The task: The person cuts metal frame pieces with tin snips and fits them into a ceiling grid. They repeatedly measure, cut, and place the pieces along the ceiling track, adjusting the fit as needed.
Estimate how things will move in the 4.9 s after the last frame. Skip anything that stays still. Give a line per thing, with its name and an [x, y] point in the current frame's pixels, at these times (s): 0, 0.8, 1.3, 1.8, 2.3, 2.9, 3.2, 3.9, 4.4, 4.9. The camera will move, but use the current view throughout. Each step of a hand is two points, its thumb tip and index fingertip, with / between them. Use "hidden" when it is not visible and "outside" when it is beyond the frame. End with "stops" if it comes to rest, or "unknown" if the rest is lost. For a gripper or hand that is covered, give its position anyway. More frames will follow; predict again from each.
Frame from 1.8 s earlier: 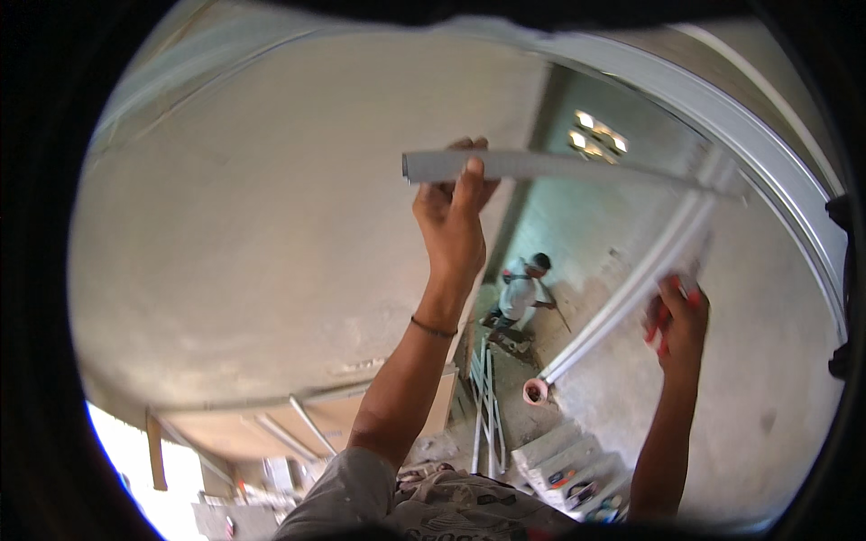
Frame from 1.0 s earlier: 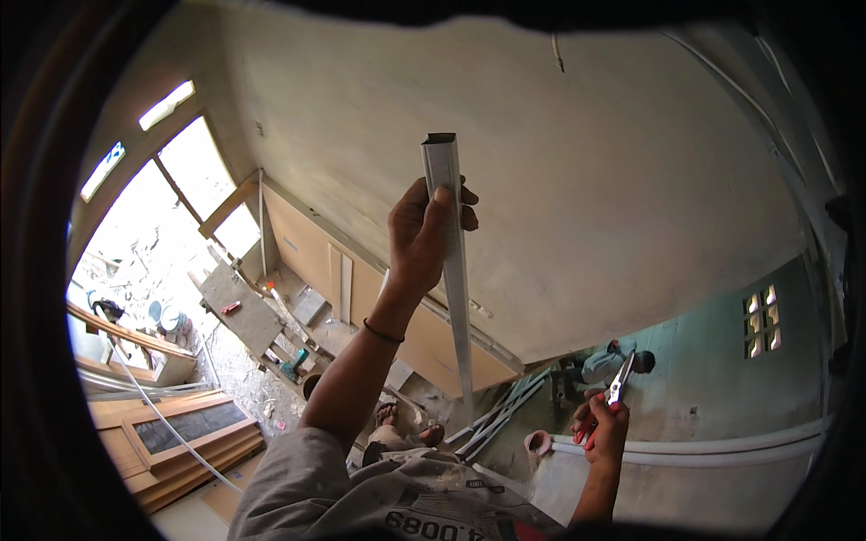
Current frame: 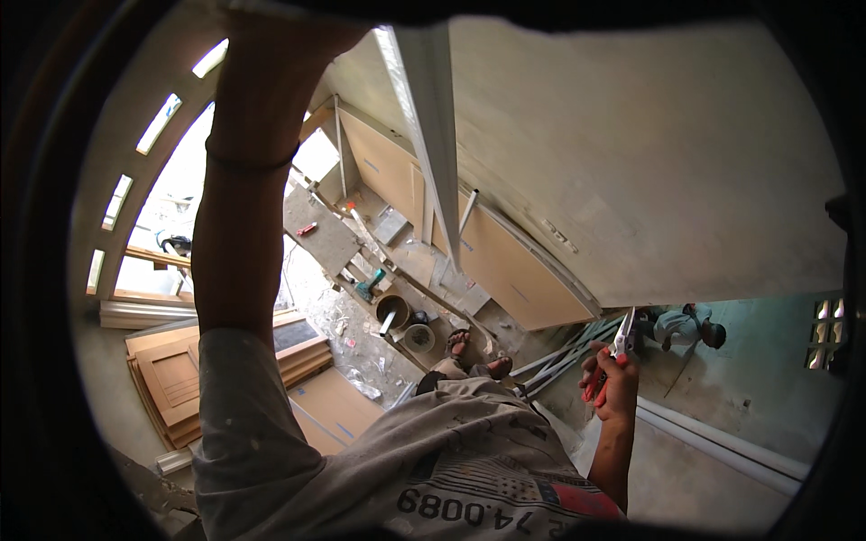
long silver metal frame piece: [433, 135] [388, 244] [474, 334] [475, 339] [484, 340] [468, 339] [461, 337] [376, 345] [355, 317] [356, 284]
red-handled tin snips: [616, 354] [591, 375] [603, 375] [599, 359] [584, 356] [598, 356] [570, 384] [590, 362] [523, 339] [482, 333]
right hand: [602, 351]/[595, 346] [587, 370]/[573, 370] [590, 382]/[577, 385] [583, 406]/[565, 366] [570, 374]/[562, 344] [602, 357]/[574, 346] [581, 370]/[551, 377] [570, 374]/[574, 358] [520, 369]/[511, 358] [472, 364]/[473, 353]

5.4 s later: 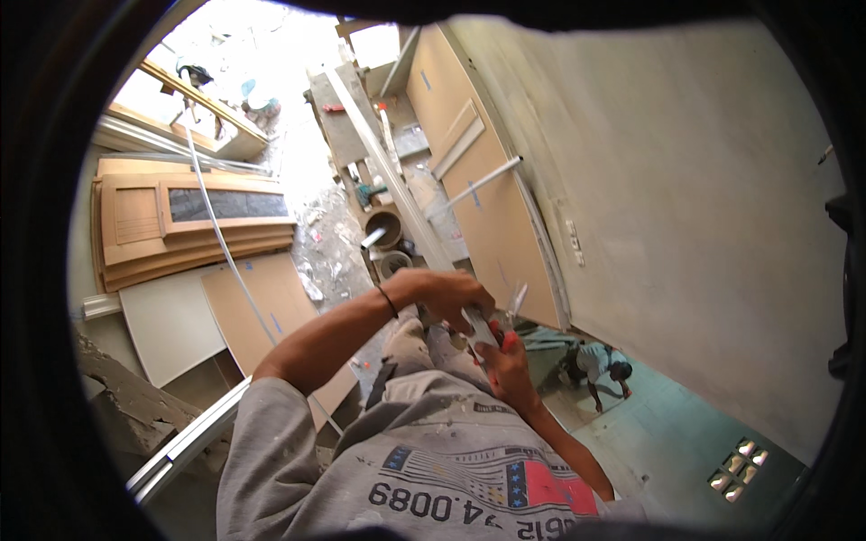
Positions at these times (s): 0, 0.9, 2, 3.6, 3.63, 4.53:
long silver metal frame piece: [398, 189] [408, 239] [383, 257] [383, 267] [382, 267] [368, 267]
red-handled tin snips: [507, 329] [475, 324] [464, 387] [456, 386] [456, 384] [432, 359]
left hand: [462, 333]/[483, 321] [413, 284]/[448, 277] [384, 294]/[416, 281] [385, 300]/[411, 299] [386, 300]/[410, 300] [389, 299]/[390, 304]
right hand: [482, 353]/[476, 341] [464, 338]/[448, 335] [456, 402]/[475, 410] [448, 400]/[483, 406] [450, 399]/[484, 405] [430, 377]/[468, 369]

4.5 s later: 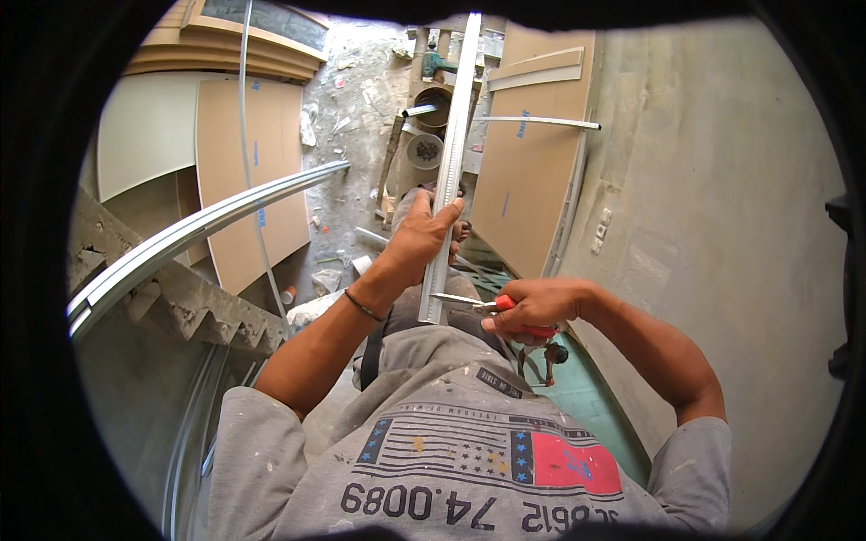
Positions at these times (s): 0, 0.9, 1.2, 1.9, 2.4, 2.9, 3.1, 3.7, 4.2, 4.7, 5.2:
long silver metal frame piece: [453, 149] [485, 139] [506, 137] [536, 121] [528, 146] [556, 130] [546, 128] [509, 120] [523, 120] [502, 129] [501, 117]
red-handled tin snips: [490, 306] [472, 338] [473, 336] [505, 350] [495, 350] [485, 349] [485, 345] [464, 355] [454, 340] [471, 341] [463, 343]
left hand: [462, 201]/[452, 205] [472, 213]/[461, 213] [487, 220]/[468, 219] [509, 190]/[519, 199] [513, 225]/[500, 213] [525, 209]/[509, 195] [510, 174]/[514, 198] [490, 201]/[491, 179] [507, 209]/[501, 159] [488, 192]/[484, 193] [492, 199]/[471, 176]
right hand: [480, 328]/[525, 337] [463, 365]/[491, 365] [463, 361]/[487, 366] [488, 379]/[505, 372] [479, 378]/[507, 382] [468, 379]/[492, 382] [468, 376]/[485, 378] [445, 382]/[477, 386] [439, 370]/[460, 370] [454, 369]/[469, 364] [446, 369]/[469, 373]

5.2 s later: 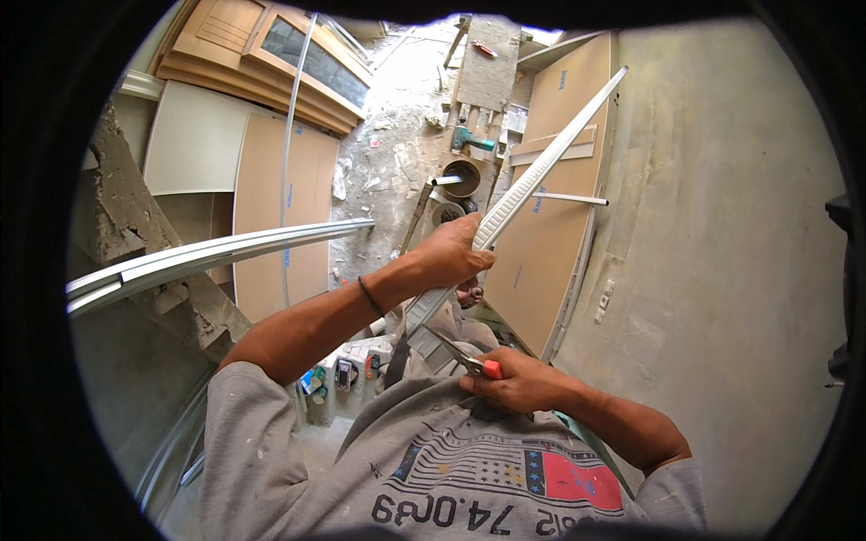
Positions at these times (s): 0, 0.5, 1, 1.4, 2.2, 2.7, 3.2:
long silver metal frame piece: [517, 195] [531, 190] [540, 177] [612, 184] [536, 153] [535, 200] [539, 224]
red-handled tin snips: [475, 365] [465, 357] [502, 361] [594, 382] [595, 375] [545, 380] [540, 366]
left hand: [506, 257]/[491, 239] [508, 255]/[496, 229] [527, 233]/[512, 218] [614, 243]/[593, 218] [532, 251]/[516, 238] [530, 252]/[531, 264] [534, 248]/[542, 261]
right hand: [461, 382]/[478, 392] [450, 375]/[467, 387] [490, 381]/[501, 382] [581, 400]/[565, 399] [581, 380]/[566, 378] [534, 389]/[526, 395] [535, 366]/[521, 384]

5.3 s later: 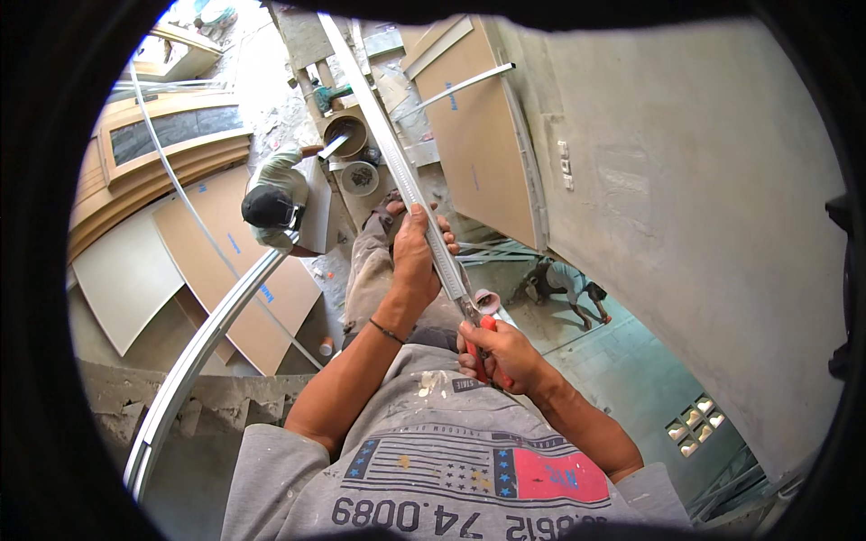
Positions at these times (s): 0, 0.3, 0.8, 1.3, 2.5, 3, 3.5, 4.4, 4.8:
long silver metal frame piece: [395, 160] [398, 149] [408, 147] [411, 148] [414, 143] [412, 146] [413, 148] [402, 133] [400, 143]
red-handled tin snips: [476, 322] [481, 318] [484, 317] [487, 316] [494, 327] [491, 319] [486, 319] [504, 328] [492, 326]
left hand: [413, 205]/[435, 206] [425, 192]/[433, 198] [420, 179]/[438, 195] [429, 181]/[440, 198] [425, 172]/[447, 183] [430, 175]/[438, 189] [436, 182]/[443, 199] [427, 181]/[439, 189] [430, 187]/[432, 191]
right hand: [465, 321]/[463, 343] [475, 330]/[469, 344] [469, 329]/[477, 343] [473, 323]/[481, 344] [484, 346]/[483, 353] [478, 333]/[484, 350] [472, 320]/[479, 342] [488, 347]/[491, 353] [479, 346]/[481, 361]

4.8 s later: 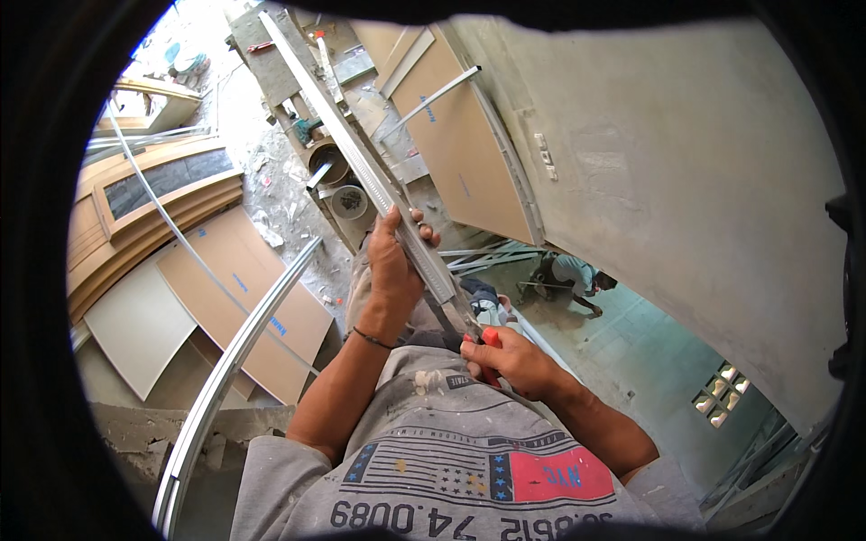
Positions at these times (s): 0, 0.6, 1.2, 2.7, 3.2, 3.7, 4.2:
long silver metal frame piece: [365, 170] [356, 175] [357, 173] [323, 141] [308, 150] [328, 136] [326, 135]
red-handled tin snips: [474, 329] [468, 334] [468, 328] [469, 267] [447, 221] [423, 311] [391, 258]
left hand: [398, 207]/[403, 210] [386, 202]/[396, 198] [393, 207]/[405, 202] [362, 177]/[369, 187] [324, 183]/[346, 182] [382, 161]/[379, 174] [375, 179]/[379, 188]
right hand: [462, 349]/[469, 364] [456, 350]/[467, 366] [454, 334]/[461, 354] [430, 291]/[444, 261] [402, 280]/[401, 254] [449, 306]/[426, 287] [417, 280]/[407, 265]

